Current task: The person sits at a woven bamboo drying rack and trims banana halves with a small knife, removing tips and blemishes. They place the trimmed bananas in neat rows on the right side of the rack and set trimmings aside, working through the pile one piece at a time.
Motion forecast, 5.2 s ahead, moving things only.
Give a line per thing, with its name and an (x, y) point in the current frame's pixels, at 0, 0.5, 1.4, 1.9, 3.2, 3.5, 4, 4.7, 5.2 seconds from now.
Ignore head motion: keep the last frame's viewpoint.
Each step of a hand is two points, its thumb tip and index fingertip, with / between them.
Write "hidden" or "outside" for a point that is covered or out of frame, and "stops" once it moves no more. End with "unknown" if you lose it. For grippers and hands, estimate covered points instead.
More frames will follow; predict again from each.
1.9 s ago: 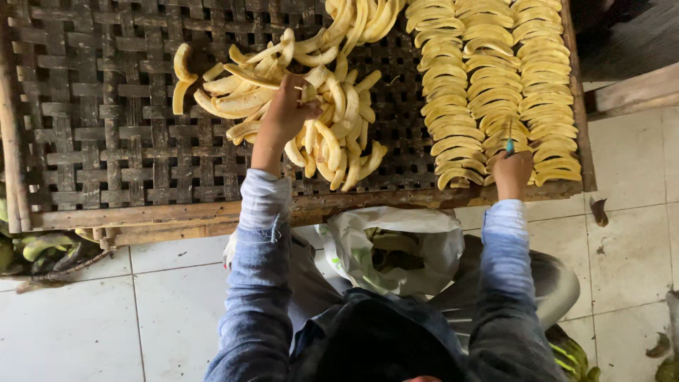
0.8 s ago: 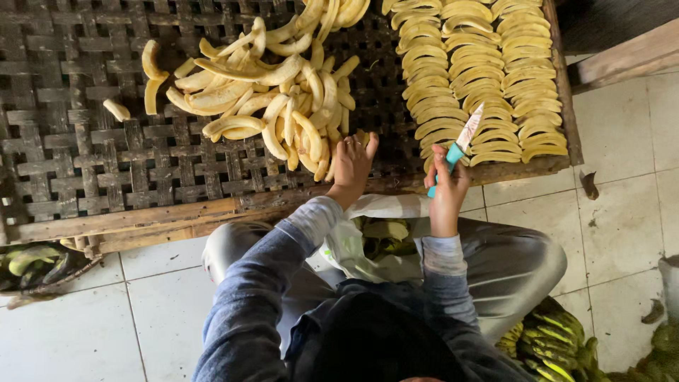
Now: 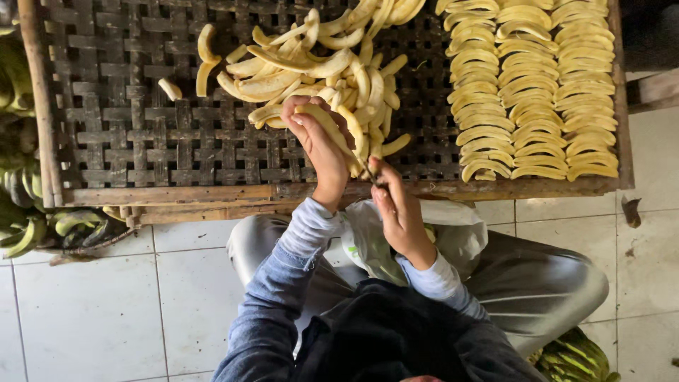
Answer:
small knife with teal handle: (370, 174) (336, 185) hidden hidden (392, 141) (410, 153) (444, 175) (360, 163) (348, 168)
peeled banana: (331, 129) (279, 138) (282, 140) (286, 139) (246, 145) (237, 143) stops
peeled banana: (394, 146) (394, 146) (394, 146) (394, 146) hidden (384, 153) (415, 196) (321, 128) (320, 131)
left hand: (296, 113)/(305, 102) (246, 116)/(252, 104) (248, 113)/(262, 108) (258, 113)/(270, 111) (227, 135)/(210, 133) (260, 123)/(247, 113) (350, 121)/(355, 116) (264, 99)/(279, 79) (274, 98)/(290, 95)
right hand: (377, 189)/(373, 160) (329, 192)/(331, 173) (317, 177)/(311, 152) (305, 151)/(287, 125) (382, 145)/(387, 133) (393, 161)/(394, 141) (437, 194)/(436, 190) (369, 170)/(364, 155) (357, 176)/(348, 152)

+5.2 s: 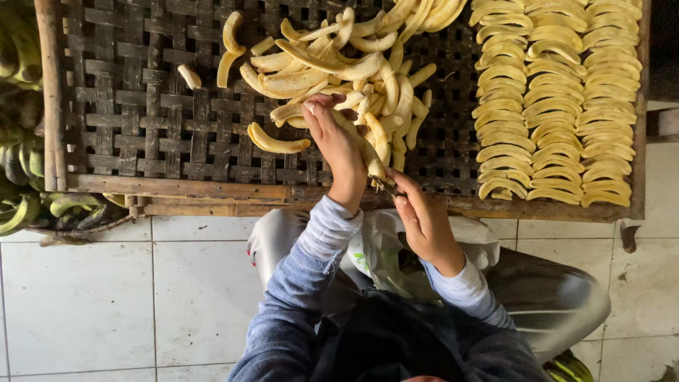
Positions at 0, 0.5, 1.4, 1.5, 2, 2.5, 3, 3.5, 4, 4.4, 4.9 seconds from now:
small knife with teal handle: (388, 187) (383, 167) (382, 115) (382, 110) (382, 86) (398, 139) (346, 187) (345, 178) (360, 157) (373, 140) (388, 119)
peeled banana: (361, 144) (357, 144) (346, 151) (348, 152) (297, 148) (230, 130) stops
peeled banana: hidden hidden hidden hidden hidden (375, 127) (324, 134) (324, 134) (330, 133) (333, 136) (306, 131)
left hand: (313, 104)/(329, 102) (319, 98)/(337, 95) (340, 102)/(353, 97) (339, 102)/(363, 92) (268, 107)/(292, 89) (320, 109)/(323, 94) (284, 104)/(310, 83) (293, 100)/(309, 95) (302, 100)/(314, 98) (312, 100)/(322, 101) (284, 108)/(298, 90)
right hand: (397, 196)/(389, 170) (384, 174)/(379, 148) (371, 129)/(361, 105) (369, 128)/(361, 104) (374, 100)/(390, 85) (376, 137)/(378, 149) (361, 196)/(352, 168) (352, 185)/(344, 160) (347, 159)/(336, 133) (342, 140)/(328, 113) (314, 111)/(300, 87)

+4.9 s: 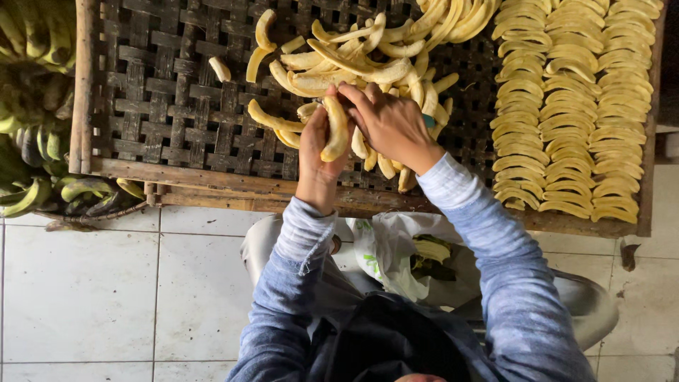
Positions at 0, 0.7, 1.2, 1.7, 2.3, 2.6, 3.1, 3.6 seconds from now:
small knife with teal handle: (428, 120) (443, 91) (425, 139) (399, 183) hidden hidden hidden (447, 118)
peeled banana: (337, 128) (262, 135) stops
peeled banana: hidden hidden (392, 135) (364, 129) (364, 128) (371, 134) (376, 142) (221, 140)
left hand: (320, 104)/(336, 87) (286, 99)/(281, 81) (352, 102)/(363, 69) (325, 99)/(336, 87) (329, 92)/(344, 91) (340, 93)/(353, 94) (362, 97)/(386, 82) (175, 129)/(189, 114)
right hand: (355, 108)/(345, 83) (416, 98)/(435, 103) (412, 140)/(404, 144) (405, 192)/(401, 164) (388, 166)/(386, 138) (387, 147)/(383, 119) (396, 109)/(394, 85) (430, 113)/(441, 98)

